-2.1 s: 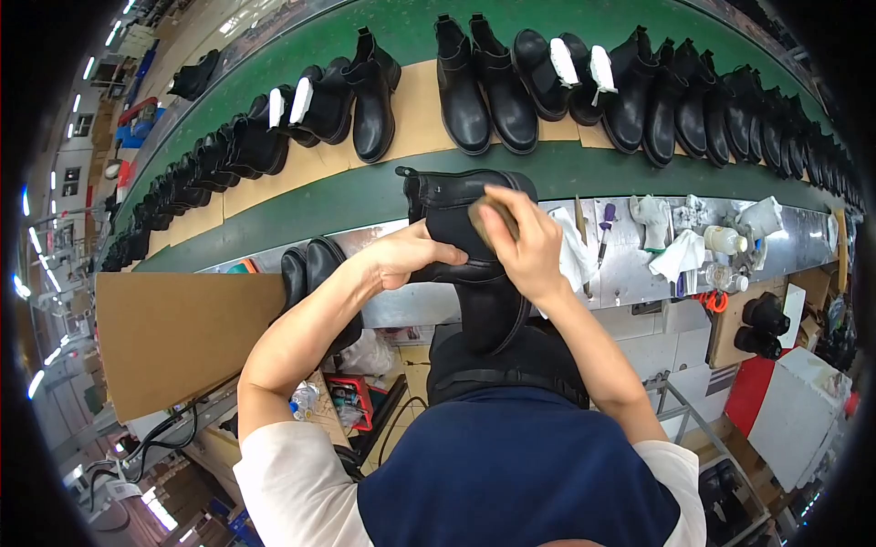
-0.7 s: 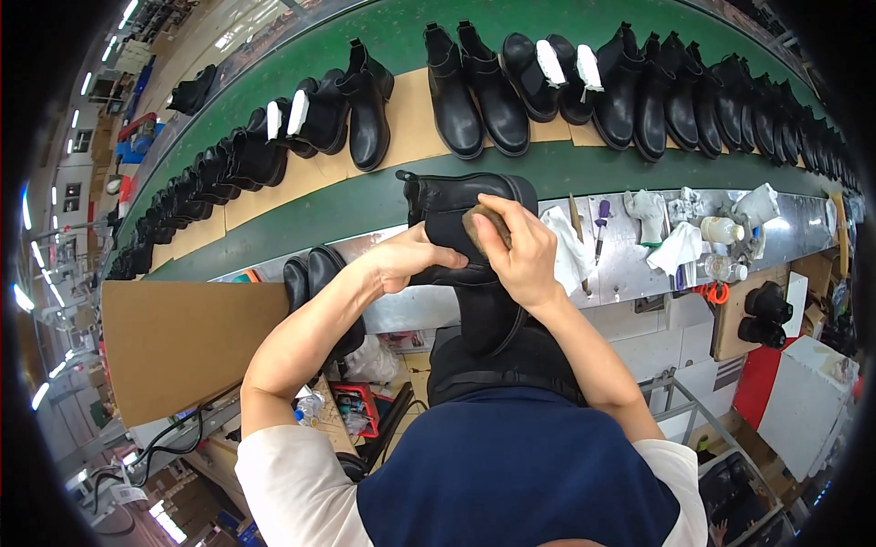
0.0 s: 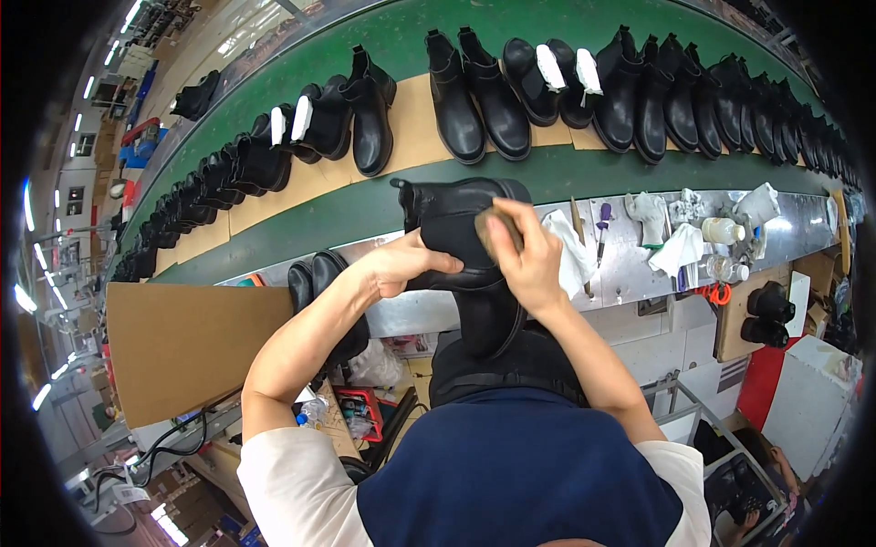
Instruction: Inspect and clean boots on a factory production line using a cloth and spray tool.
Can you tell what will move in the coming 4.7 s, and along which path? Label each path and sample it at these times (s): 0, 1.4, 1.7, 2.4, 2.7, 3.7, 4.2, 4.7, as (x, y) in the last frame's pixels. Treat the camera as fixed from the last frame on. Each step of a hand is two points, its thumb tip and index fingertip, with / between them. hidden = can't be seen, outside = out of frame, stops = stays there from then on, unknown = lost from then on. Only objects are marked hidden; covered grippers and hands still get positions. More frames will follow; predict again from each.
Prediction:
black leather ankle boot: (465, 249) (425, 254) (425, 254) (420, 262) (449, 251) (427, 233) (404, 234) (421, 258)
black leather ankle boot: (370, 115) (370, 115) (366, 109) (470, 248) (472, 195) (477, 229) (455, 243) (476, 267)
small brown cleaning block: (493, 232) (631, 237) stops
white cleaning cloth: (571, 253) (547, 265) (561, 250) (571, 253) stops
left hand: (462, 274)/(474, 246) (379, 90)/(356, 68) (357, 102)/(348, 98) (383, 260)/(409, 268) (385, 253)/(414, 246) (399, 238)/(431, 219) (393, 237)/(431, 229) (370, 276)/(373, 261)
right hand: (493, 225)/(502, 209) (534, 290)/(533, 268) (559, 256)/(566, 236) (498, 229)/(489, 241) (508, 233)/(486, 250) (511, 224)/(516, 201) (492, 224)/(495, 213) (507, 242)/(519, 247)

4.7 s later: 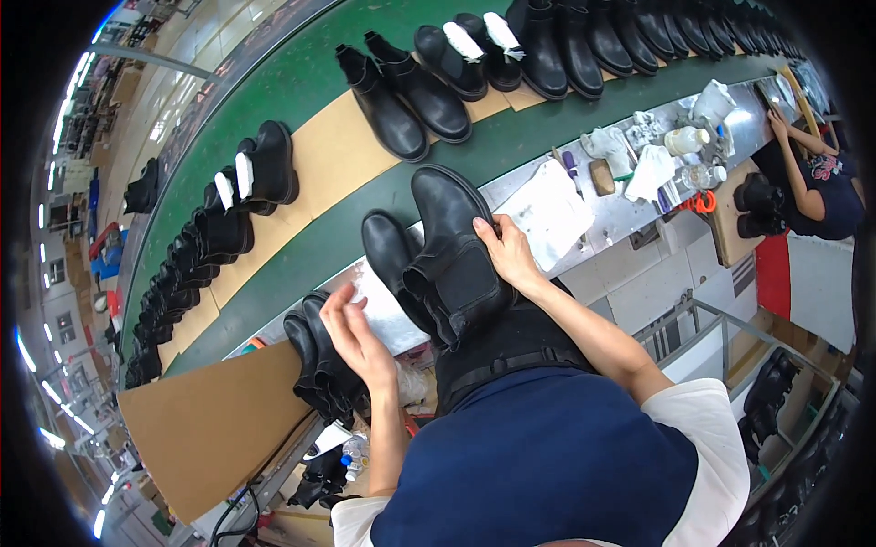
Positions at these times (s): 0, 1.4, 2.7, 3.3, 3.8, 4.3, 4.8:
black leather ankle boot: (456, 257) (504, 253) (549, 237) (550, 237) (530, 227) (472, 241) (470, 254)
white cleaning cloth: (547, 212) (660, 239) (703, 197) (714, 205) (663, 250) (598, 222) (564, 199)
left hand: (354, 303)/(353, 286) (494, 262)/(493, 254) (545, 249)/(533, 241) (548, 250)/(541, 242) (542, 254)/(535, 246) (465, 253)/(458, 242) (444, 259)/(456, 262)
right hand: (478, 223)/(493, 223) (666, 232)/(657, 211) (690, 207)/(689, 190) (666, 230)/(654, 197) (569, 252)/(566, 235) (555, 209)/(542, 206) (595, 180)/(601, 164)

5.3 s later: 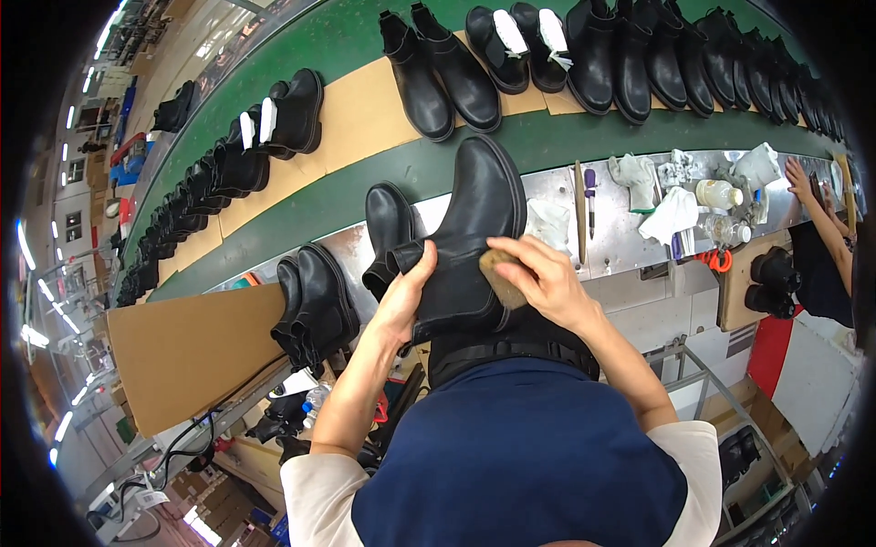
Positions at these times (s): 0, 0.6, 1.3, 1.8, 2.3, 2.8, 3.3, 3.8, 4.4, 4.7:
black leather ankle boot: (387, 232) (387, 232) (387, 232) (387, 232) (427, 237) (413, 228) (417, 226) (446, 194) (412, 220) (412, 220)
black leather ankle boot: (465, 246) (463, 249) (450, 255) (462, 226) (468, 220) (539, 193) (537, 196) (504, 174) (547, 199) (544, 207)
small brown cleaning block: (502, 278) (508, 301) (585, 210) (621, 211) stops
white cleaning cloth: (547, 224) (547, 224) (547, 224) (546, 239) (582, 224) stops
left hand: (427, 242)/(455, 248) (427, 245)/(456, 253) (411, 242)/(448, 251) (472, 255)/(476, 252) (398, 226)/(422, 229) (427, 206)/(458, 190) (409, 200)/(446, 190) (399, 198)/(426, 186) (413, 205)/(410, 181) (485, 209)/(485, 181)
right hand: (497, 268)/(491, 240) (508, 278)/(499, 255) (593, 198)/(596, 191) (547, 247)/(546, 232) (482, 206)/(495, 202) (533, 208)/(516, 207) (536, 204)/(521, 197) (529, 181)/(538, 145) (543, 218)/(533, 195) (542, 221)/(535, 195)

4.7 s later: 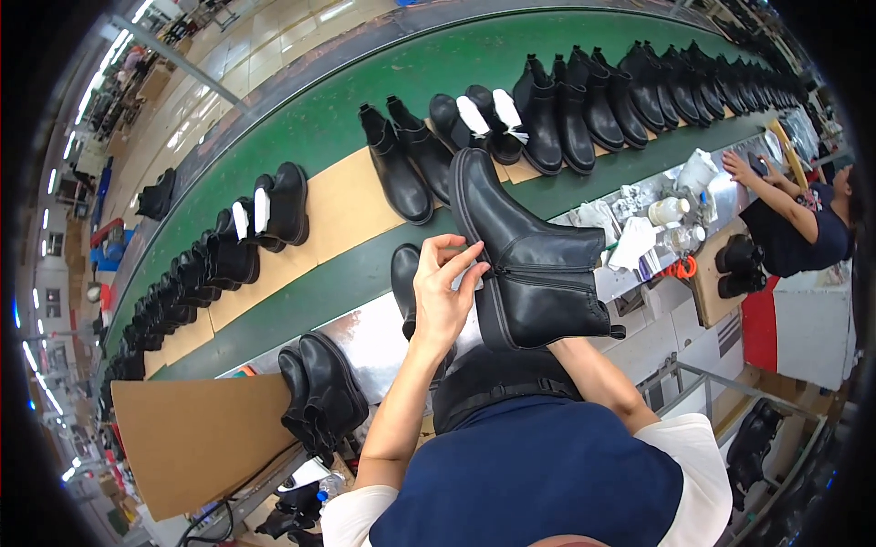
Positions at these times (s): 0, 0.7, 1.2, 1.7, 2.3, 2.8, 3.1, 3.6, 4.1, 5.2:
black leather ankle boot: (527, 263) (539, 268) (520, 292) (486, 300) (488, 301) (484, 298) (485, 301) (496, 309) (493, 304) (415, 223)
purple-handled thread snips: (646, 263) (646, 263) (646, 263) (646, 263) (646, 263) (646, 263) (646, 263) (646, 263) (643, 268) (475, 274)
left hand: (484, 269)/(482, 245) (489, 267)/(490, 269) (477, 239)/(464, 235) (494, 252)/(434, 249) (485, 255)/(430, 248) (490, 250)/(430, 247) (492, 253)/(432, 249) (477, 256)/(425, 252) (463, 251)/(412, 262) (373, 264)/(323, 277)
right hand: (528, 275)/(518, 255) (542, 269)/(530, 251) (552, 277)/(543, 262) (516, 307)/(518, 257) (517, 305)/(523, 249) (511, 299)/(520, 238) (509, 301)/(515, 240) (606, 276)/(612, 259) (637, 274)/(642, 262) (465, 309)/(477, 302)

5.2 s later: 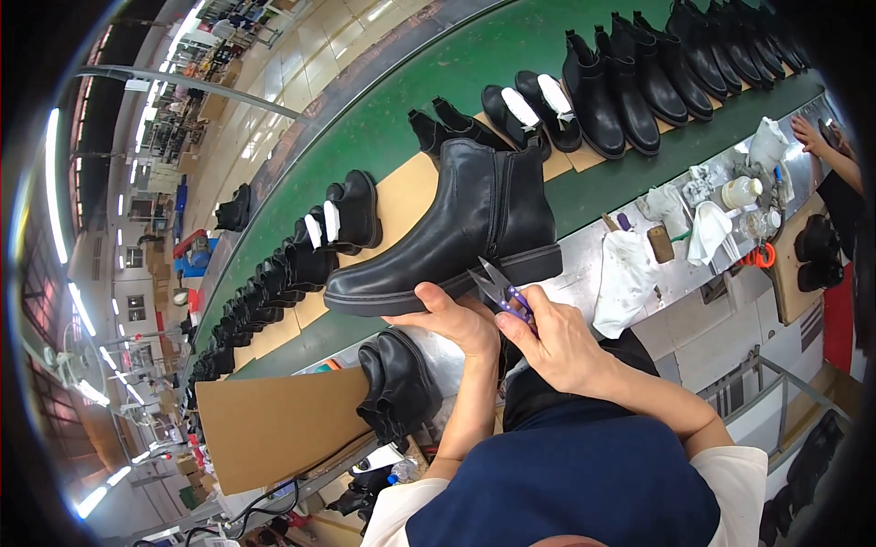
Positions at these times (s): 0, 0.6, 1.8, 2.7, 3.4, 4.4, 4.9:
black leather ankle boot: (458, 235) (448, 243) (446, 244) (447, 242) (448, 244) (551, 283) (567, 314)
purple-handled thread snips: (502, 293) (490, 298) (491, 301) (492, 297) (494, 296) (678, 241) (678, 241)
left hand: (416, 281)/(379, 291) (408, 285)/(370, 300) (426, 291)/(366, 307) (433, 280)/(364, 309) (437, 280)/(362, 309) (453, 246)/(499, 228) (487, 252)/(496, 254)
right hand: (505, 321)/(521, 311) (489, 327)/(513, 329) (491, 324)/(513, 332) (494, 321)/(513, 332) (495, 318)/(515, 333) (623, 218)/(607, 229) (535, 259)/(534, 236)

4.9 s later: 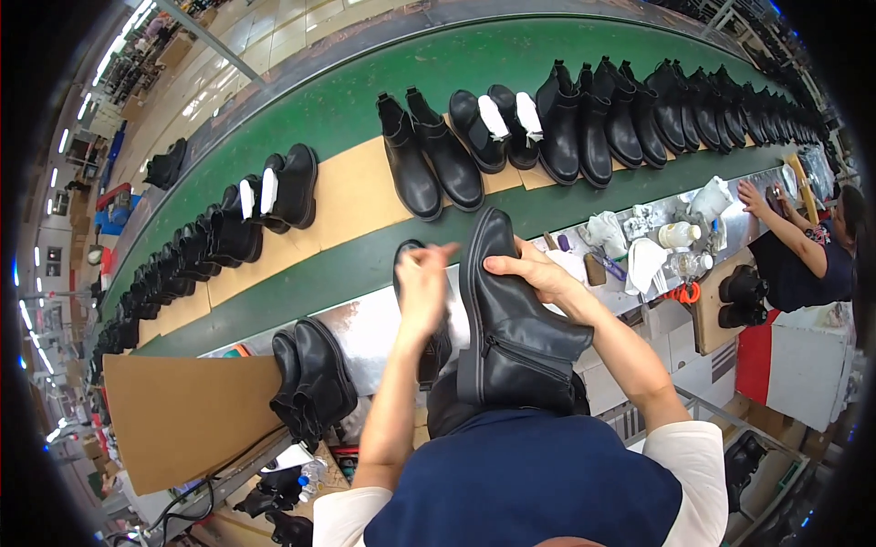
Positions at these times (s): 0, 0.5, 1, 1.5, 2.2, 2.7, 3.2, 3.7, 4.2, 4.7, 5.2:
black leather ankle boot: (430, 335) (417, 309) (435, 343) (426, 344) (435, 266) (414, 232) (402, 292) (420, 321) stops
black leather ankle boot: (509, 321) (537, 320) (526, 321) (536, 321) (504, 254) (463, 214) (538, 272) (497, 287) (483, 257) (511, 243) (527, 227)
pen with purple end: (564, 243) (564, 243) (564, 243) (564, 243) (564, 243) (564, 243) (564, 243) (564, 243) (564, 243) (564, 253) (606, 264)
left hand: (435, 249)/(438, 254) (416, 275)/(382, 253) (431, 278)/(455, 281) (416, 312)/(448, 306) (391, 246)/(420, 238) (387, 259)/(425, 239) (397, 285)/(418, 278) (437, 336)/(392, 270) (505, 318)/(444, 253) (540, 304)/(464, 238) (560, 296)/(477, 231)
right hand: (489, 263)/(482, 241) (518, 251)/(517, 257) (508, 274)/(491, 262) (541, 273)/(484, 300) (525, 229)/(501, 234) (495, 217)/(479, 233) (533, 282)/(522, 262) (522, 276)/(495, 283) (567, 291)/(584, 278) (577, 271)/(576, 266) (566, 272)/(566, 258)

